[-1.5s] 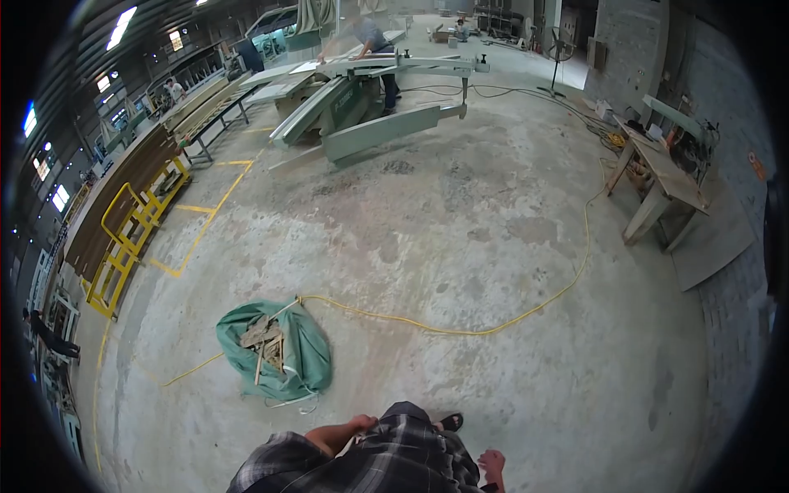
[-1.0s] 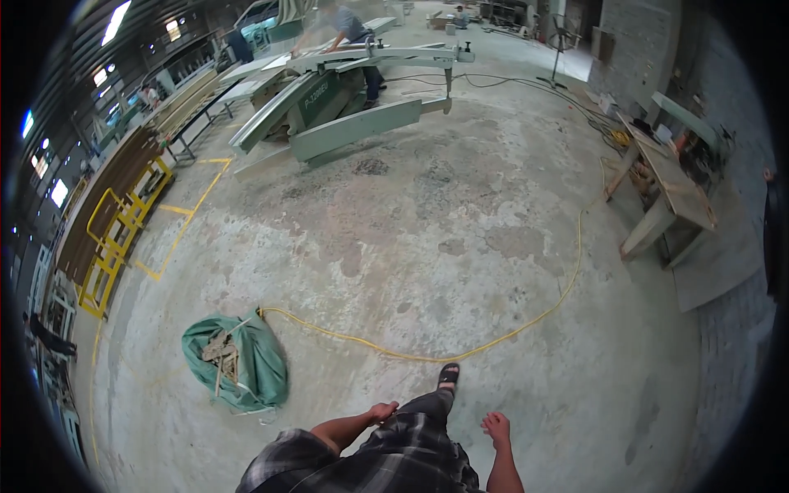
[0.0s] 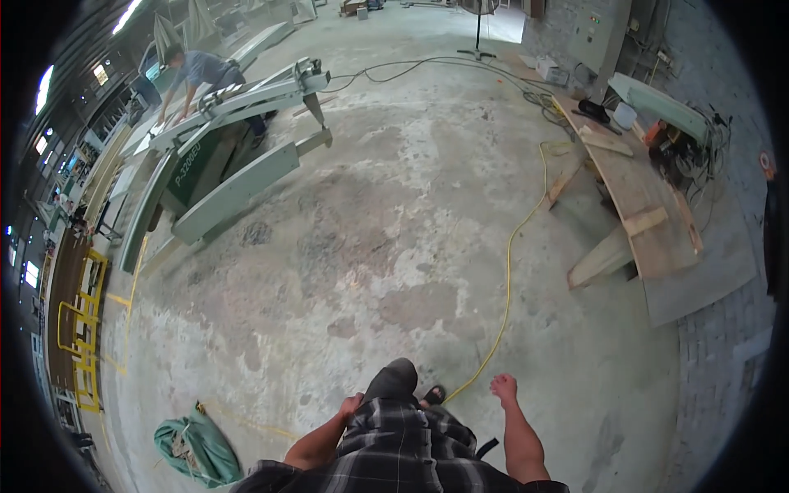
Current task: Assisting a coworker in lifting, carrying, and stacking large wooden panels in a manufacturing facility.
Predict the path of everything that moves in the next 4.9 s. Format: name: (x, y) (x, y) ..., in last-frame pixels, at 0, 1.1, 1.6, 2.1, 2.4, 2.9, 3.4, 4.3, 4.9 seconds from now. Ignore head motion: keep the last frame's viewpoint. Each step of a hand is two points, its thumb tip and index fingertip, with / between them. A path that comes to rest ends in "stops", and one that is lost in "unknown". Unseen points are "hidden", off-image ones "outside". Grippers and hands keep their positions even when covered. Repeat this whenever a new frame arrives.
left hand: (367, 402)/(364, 402) (446, 170)/(444, 180) (445, 122)/(442, 128) (437, 84)/(435, 89) (447, 81)/(446, 86) (425, 49)/(423, 53) (432, 46)/(432, 50) (408, 25)/(409, 27) (401, 23)/(402, 25)
right hand: (497, 378)/(496, 378) (519, 152)/(518, 152) (509, 125)/(510, 127) (495, 99)/(495, 102) (485, 64)/(485, 65) (474, 49)/(474, 50) (464, 42)/(465, 42) (434, 21)/(435, 22) (412, 21)/(412, 21)

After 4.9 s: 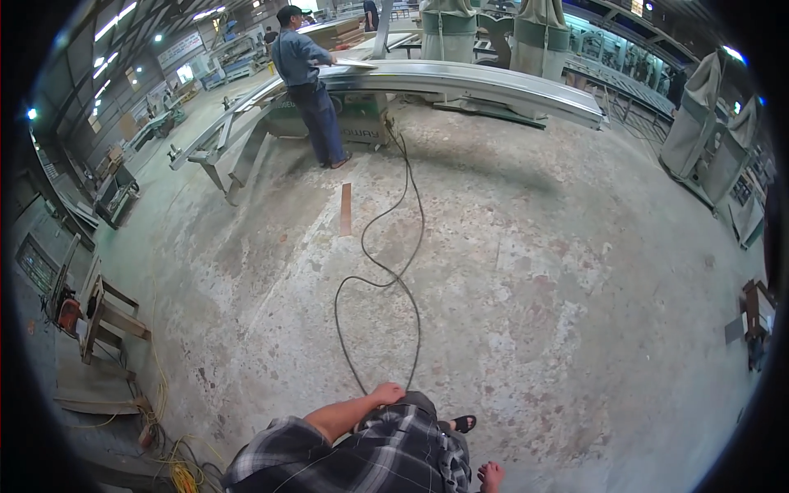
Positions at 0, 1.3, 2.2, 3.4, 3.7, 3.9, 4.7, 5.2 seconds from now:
left hand: (403, 393)/(400, 393) (521, 300)/(515, 304) (565, 249)/(559, 255) (584, 221)/(582, 226) (585, 217)/(582, 222) (585, 224)/(581, 230) stops
right hand: (489, 464)/(488, 463) (602, 330)/(600, 331) (633, 264)/(631, 263) (631, 240)/(630, 240) (629, 231)/(627, 231) (629, 236)/(627, 237) (628, 232)/(627, 232) (626, 239)/(624, 238)

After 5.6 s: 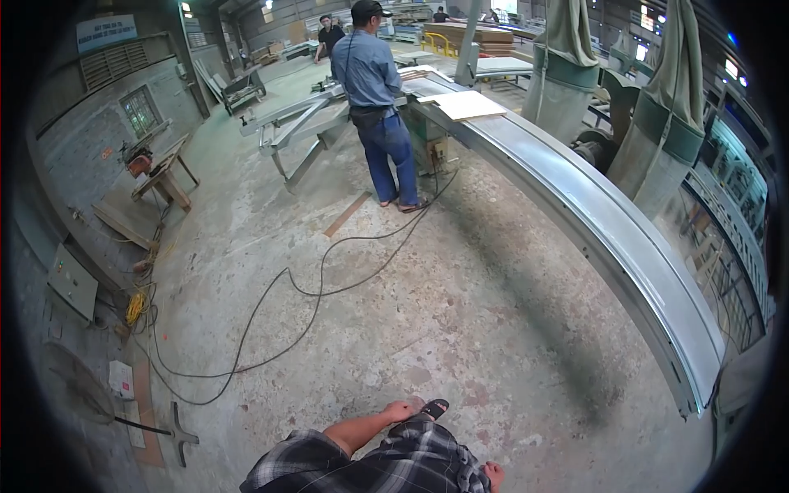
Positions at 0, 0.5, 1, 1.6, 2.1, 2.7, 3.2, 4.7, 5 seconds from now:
left hand: (414, 409)/(411, 409) (411, 415)/(406, 417) (415, 411)/(411, 416) (410, 411)/(409, 412) (411, 405)/(407, 407) (429, 399)/(423, 403) (427, 404)/(420, 407) (421, 393)/(416, 400) (424, 398)/(420, 396)

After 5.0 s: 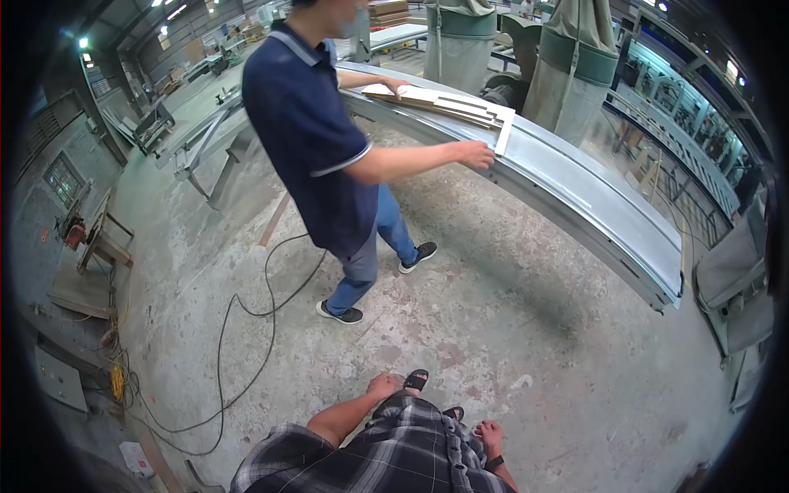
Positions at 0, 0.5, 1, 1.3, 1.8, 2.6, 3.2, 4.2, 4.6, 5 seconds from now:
left hand: (393, 377)/(390, 376) (398, 383)/(395, 380) (398, 386)/(395, 382) (398, 385)/(395, 382) (399, 387)/(396, 383) (398, 385)/(397, 386) (401, 385)/(400, 384) (408, 387)/(407, 387) (408, 384)/(406, 386) (404, 378)/(402, 378)

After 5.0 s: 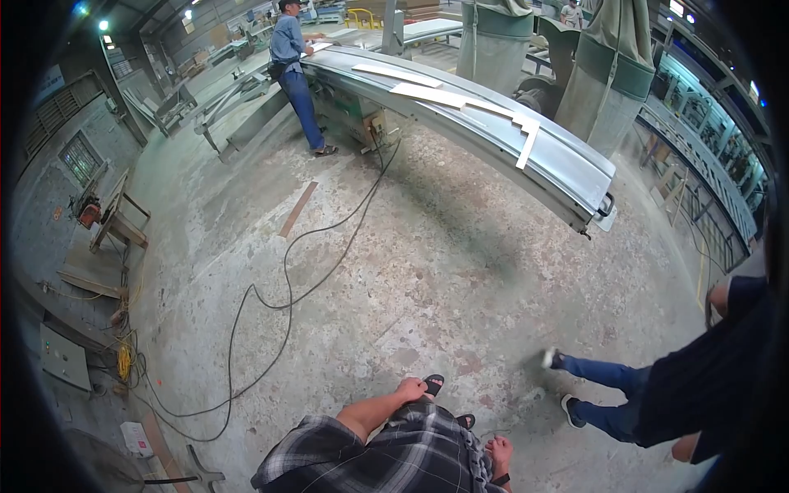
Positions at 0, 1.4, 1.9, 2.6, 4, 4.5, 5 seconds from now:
left hand: (425, 386)/(422, 386) (426, 378)/(423, 379) (423, 384)/(414, 386) outside unknown
right hand: (495, 439)/(495, 436) (492, 437)/(494, 434) (484, 437)/(482, 440) (511, 450)/(512, 449) outside outside outside

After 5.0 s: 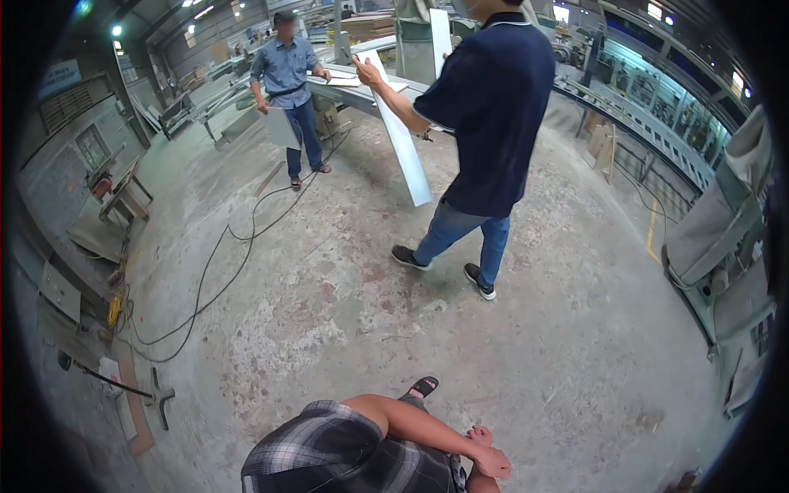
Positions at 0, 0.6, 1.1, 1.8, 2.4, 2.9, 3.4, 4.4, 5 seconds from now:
left hand: (506, 476)/(498, 475) (400, 373)/(396, 374) (398, 380)/(394, 385) (405, 380)/(401, 381) (401, 385)/(398, 387) (400, 386)/(399, 388) (401, 384)/(399, 386) (432, 375)/(422, 377) outside/(482, 488)
right hand: (471, 430)/(472, 427) (483, 449)/(483, 447) (469, 429)/(470, 429) (454, 447)/(456, 447) (469, 433)/(470, 429) (468, 434)/(468, 431) (466, 434)/(467, 431) (449, 457)/(454, 458) outside

